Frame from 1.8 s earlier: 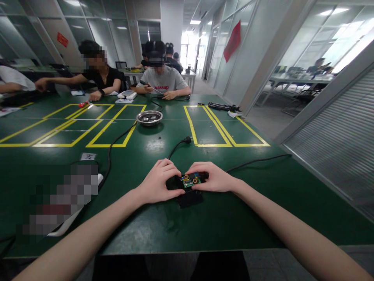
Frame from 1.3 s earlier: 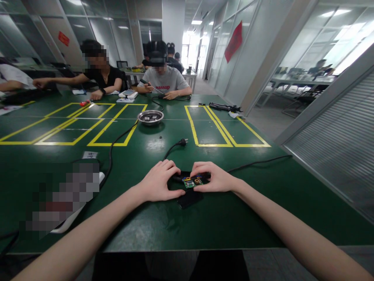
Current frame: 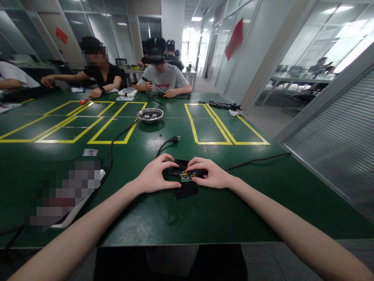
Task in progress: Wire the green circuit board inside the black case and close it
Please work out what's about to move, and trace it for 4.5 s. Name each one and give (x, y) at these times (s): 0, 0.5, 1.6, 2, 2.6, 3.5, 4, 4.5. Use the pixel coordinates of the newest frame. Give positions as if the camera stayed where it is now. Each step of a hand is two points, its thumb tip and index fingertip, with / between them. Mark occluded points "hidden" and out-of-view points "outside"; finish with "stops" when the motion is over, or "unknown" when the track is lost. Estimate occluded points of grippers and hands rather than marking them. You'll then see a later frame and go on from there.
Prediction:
green circuit board with attached cords: (186, 176) (186, 174) (183, 174) (182, 171) (184, 172) (184, 174) (183, 172) (184, 187)
left hand: (180, 187)/(179, 169) (182, 189)/(179, 172) (184, 185)/(181, 171) (183, 180)/(178, 168) (173, 171)/(173, 172) (172, 175)/(171, 177) (173, 170)/(171, 172) (168, 186)/(164, 189)
right hand: (191, 179)/(185, 175) (190, 177)/(184, 173) (188, 177)/(181, 172) (187, 175)/(181, 167) (193, 175)/(195, 173) (194, 173)/(196, 173) (194, 173)/(197, 173) (198, 184)/(199, 185)

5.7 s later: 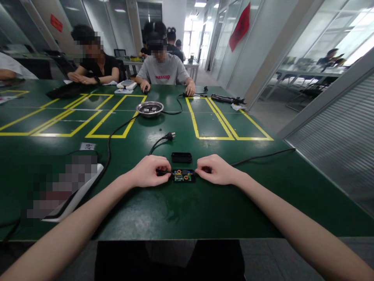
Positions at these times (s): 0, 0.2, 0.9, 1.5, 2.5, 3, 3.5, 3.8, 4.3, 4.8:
black plastic case lid: (182, 157) (182, 157) (182, 157) (182, 157) (182, 158) (183, 160) (184, 163) (184, 165) (184, 169) (183, 169)
left hand: (168, 175)/(168, 176) (169, 176)/(169, 178) (171, 176)/(171, 180) (170, 171)/(170, 175) (171, 161)/(171, 159) (172, 162)/(172, 162) (172, 164)/(171, 165) (170, 166)/(171, 167) (171, 171)/(172, 173) (172, 170)/(177, 165)
right hand: (196, 172)/(205, 177) (195, 171)/(201, 178) (193, 171)/(200, 177) (193, 167)/(201, 172) (191, 163)/(192, 160) (192, 163)/(195, 160) (194, 166)/(198, 165) (197, 167)/(199, 167) (194, 172)/(193, 168) (191, 175)/(194, 171)

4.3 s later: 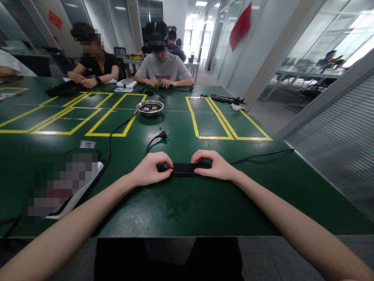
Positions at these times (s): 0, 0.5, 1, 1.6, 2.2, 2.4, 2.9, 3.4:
left hand: (171, 170)/(172, 171) (171, 169)/(177, 164) (171, 175)/(179, 169) (178, 175)/(180, 164) (179, 172)/(179, 165) (180, 173)/(177, 165) (180, 172)/(175, 166) (176, 172)/(172, 169)
right hand: (194, 171)/(192, 167) (191, 174)/(194, 170) (191, 174)/(195, 170) (185, 174)/(184, 167) (185, 171)/(185, 164) (186, 172)/(182, 164) (191, 165)/(184, 164) (186, 172)/(182, 164)

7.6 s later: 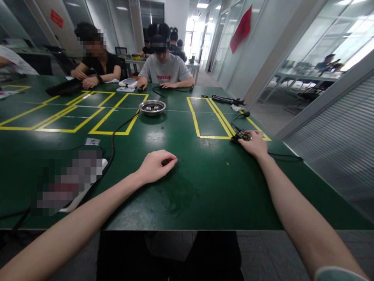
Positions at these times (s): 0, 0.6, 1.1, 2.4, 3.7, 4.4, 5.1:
green circuit board with attached cords: (244, 137) (226, 142) (193, 168) (192, 164) (188, 166) (186, 163) (185, 173)
black plastic case base: (240, 141) (222, 147) (191, 179) stops
black plastic case lid: (237, 137) (219, 141) (179, 162) (183, 151) stops
left hand: (175, 161)/(177, 164) (176, 162)/(177, 165) (171, 171)/(185, 159) (177, 164)/(177, 164) (151, 153)/(135, 136) (175, 164)/(176, 167) (174, 170)/(176, 172)
right hand: (237, 139)/(242, 134) (219, 144)/(218, 136) (188, 176)/(180, 166) (190, 177)/(182, 160) (184, 172)/(183, 165) (179, 171)/(184, 161) (196, 174)/(199, 175)

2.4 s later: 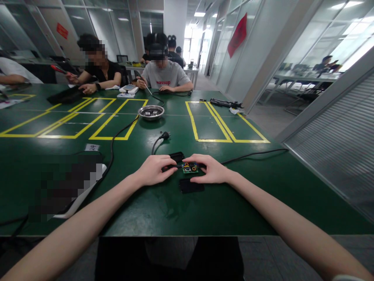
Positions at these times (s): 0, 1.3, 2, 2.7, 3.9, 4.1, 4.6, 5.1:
green circuit board with attached cords: (191, 168) (187, 170) (185, 167) (184, 177) stops
black plastic case base: (192, 186) (192, 186) (192, 186) (192, 186) (184, 176) stops
black plastic case lid: (175, 157) (175, 157) (175, 157) (175, 157) (184, 155) (183, 158) (185, 165) (184, 166)
left hand: (176, 168)/(176, 168) (150, 158)/(135, 141) (174, 168)/(175, 171) (172, 174)/(174, 177) (172, 174)/(170, 180) (173, 173)/(174, 174) (171, 173)/(179, 164) (171, 175)/(178, 169)
right hand: (189, 181)/(181, 164) (183, 176)/(182, 169) (178, 175)/(184, 165) (194, 178)/(198, 179) (190, 163)/(191, 160) (189, 164)/(188, 158) (192, 172)/(191, 168) (191, 178)/(194, 175)

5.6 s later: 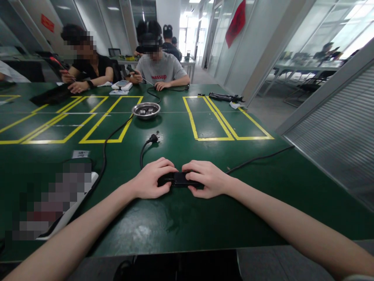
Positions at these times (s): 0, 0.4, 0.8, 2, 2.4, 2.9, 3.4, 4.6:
black plastic case base: (184, 185) (185, 184) (186, 186) (183, 183) (184, 184) (186, 184) (186, 180) (183, 175)
black plastic case lid: (184, 179) (185, 178) (186, 179) (183, 177) (184, 177) (185, 177) (186, 174) (183, 170)
left hand: (169, 183)/(179, 176) (176, 190)/(180, 175) (171, 191)/(176, 172) (171, 184)/(175, 177) (178, 185)/(181, 177) (179, 187)/(184, 176) (181, 183)/(184, 171) (179, 177)/(182, 167)
right hand: (191, 185)/(186, 183) (188, 186)/(184, 180) (186, 189)/(184, 183) (186, 187)/(186, 181) (188, 187)/(186, 179) (191, 188)/(190, 182) (189, 183)/(185, 173) (185, 178)/(181, 169)

